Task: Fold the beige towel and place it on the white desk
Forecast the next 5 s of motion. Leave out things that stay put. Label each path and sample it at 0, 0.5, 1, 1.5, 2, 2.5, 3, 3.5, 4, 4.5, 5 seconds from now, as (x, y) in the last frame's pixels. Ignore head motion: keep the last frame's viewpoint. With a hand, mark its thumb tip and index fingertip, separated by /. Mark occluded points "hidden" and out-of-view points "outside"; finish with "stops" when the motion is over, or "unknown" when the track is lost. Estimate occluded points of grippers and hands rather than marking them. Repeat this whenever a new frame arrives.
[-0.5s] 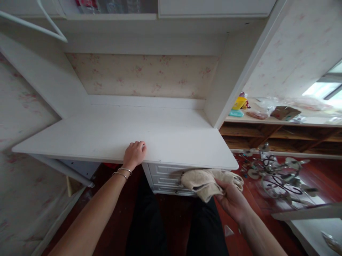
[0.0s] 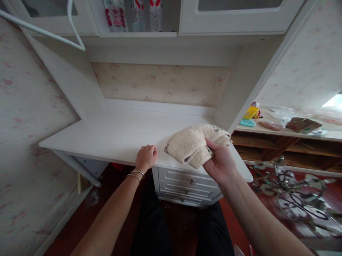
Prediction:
beige towel: (196, 144) (174, 144) (174, 144) (174, 144) (177, 147) (177, 149) (176, 148) (174, 145) stops
left hand: (155, 150)/(155, 150) (152, 148)/(151, 145) (158, 149)/(159, 141) (157, 144)/(158, 140) (161, 158)/(164, 156) (161, 164)/(163, 161) (192, 149)/(190, 143) (192, 151)/(190, 145) (150, 145)/(148, 142) stops
right hand: (202, 139)/(200, 132) (190, 155)/(189, 154) (185, 152)/(189, 148) (189, 149)/(188, 144) (200, 153)/(198, 155) (199, 159)/(196, 163) (217, 150)/(213, 155) (220, 151)/(217, 157) (219, 149)/(217, 157) (214, 153)/(213, 162) (219, 153)/(218, 161)

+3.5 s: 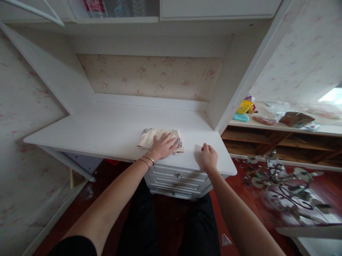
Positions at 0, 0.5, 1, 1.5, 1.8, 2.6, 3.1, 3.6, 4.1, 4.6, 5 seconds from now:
left hand: (177, 146)/(177, 140) (136, 140)/(135, 137) stops
right hand: (205, 145)/(202, 152) (204, 143)/(202, 151) (200, 148)/(198, 156) (204, 147)/(203, 155) (198, 151)/(197, 158) (201, 149)/(201, 158) (201, 149)/(200, 158) (201, 149)/(200, 157) (200, 150)/(200, 158) (195, 161)/(195, 171) (179, 183)/(177, 172)

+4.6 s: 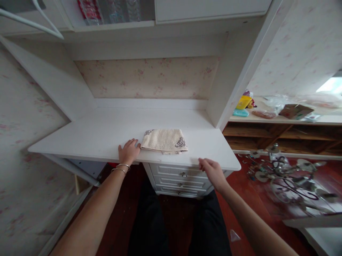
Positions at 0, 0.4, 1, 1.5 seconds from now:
wooden drawer with white front: (183, 172) (183, 172) (184, 175) (189, 196)
right hand: (200, 158)/(200, 169) (185, 182)/(182, 171) (183, 179)/(180, 179) (185, 230)/(183, 234)

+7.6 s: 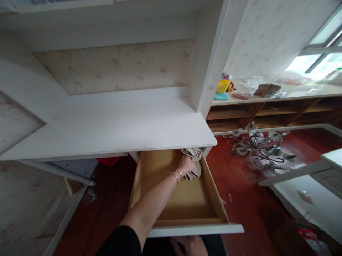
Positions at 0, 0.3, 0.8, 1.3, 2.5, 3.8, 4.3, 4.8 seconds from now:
beige towel: (192, 163) (204, 177) (198, 201) (173, 213) (146, 167) (221, 214) (227, 209) (197, 159)
left hand: (194, 164)/(196, 161) (199, 188)/(203, 185) (188, 198)/(194, 201) (158, 219)/(160, 220) (143, 165)/(145, 169) (210, 234)/(223, 216) (222, 211)/(235, 205) (195, 165)/(205, 157)

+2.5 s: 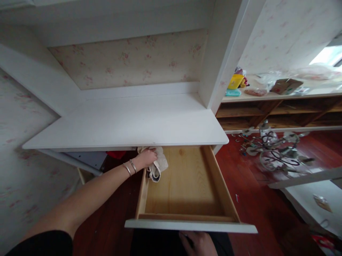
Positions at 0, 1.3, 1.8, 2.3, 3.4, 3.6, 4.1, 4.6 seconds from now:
beige towel: (155, 162) (234, 214) (240, 209) (208, 157) (155, 171) (136, 185) (149, 183) (153, 162)
wooden drawer with white front: hidden hidden (180, 187) (183, 190) (191, 171) (184, 162) (178, 157) (178, 152)
left hand: (152, 160)/(153, 164) (222, 233)/(236, 216) (235, 211)/(250, 206) (206, 163)/(216, 155) (147, 165)/(148, 153) (127, 184)/(127, 177) (147, 181)/(146, 175) (156, 160)/(152, 158)

